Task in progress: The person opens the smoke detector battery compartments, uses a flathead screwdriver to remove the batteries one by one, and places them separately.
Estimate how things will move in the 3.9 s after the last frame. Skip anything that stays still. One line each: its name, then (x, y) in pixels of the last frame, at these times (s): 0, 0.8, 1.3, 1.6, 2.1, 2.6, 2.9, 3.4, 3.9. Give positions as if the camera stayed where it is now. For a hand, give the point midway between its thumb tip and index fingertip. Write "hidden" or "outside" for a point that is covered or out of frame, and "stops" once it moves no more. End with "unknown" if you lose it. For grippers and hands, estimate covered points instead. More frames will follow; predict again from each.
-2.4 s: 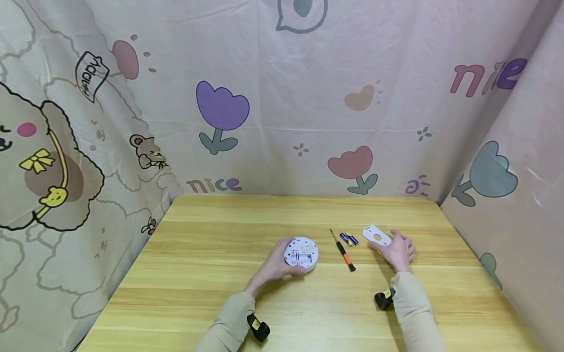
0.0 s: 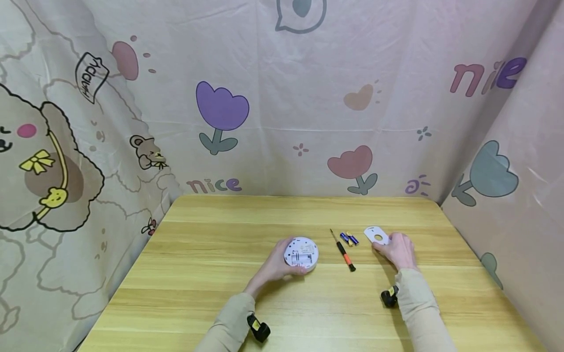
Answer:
white oval mounting plate: (377, 237) (378, 231) (370, 227) (361, 228) (350, 233) (340, 234) (337, 236) (331, 239) (323, 244)
right hand: (378, 248) (379, 237) (371, 233) (363, 235) (351, 239) (341, 243) (338, 244) (332, 246) (326, 249)

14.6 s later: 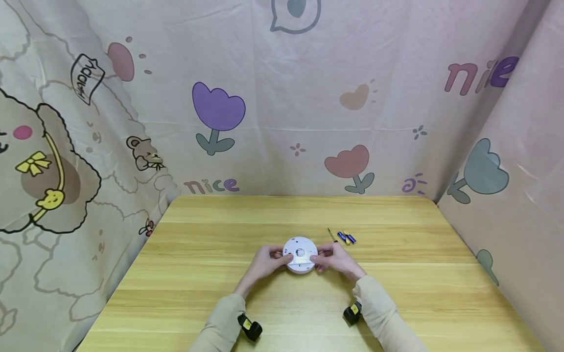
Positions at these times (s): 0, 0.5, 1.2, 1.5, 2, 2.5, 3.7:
round white smoke detector: (300, 254) (300, 250) (299, 246) (299, 246) (299, 244) (302, 243) hidden
left hand: (286, 257) (285, 255) (282, 249) (283, 248) (281, 244) (282, 242) unknown
right hand: (305, 261) (306, 255) (308, 248) stops

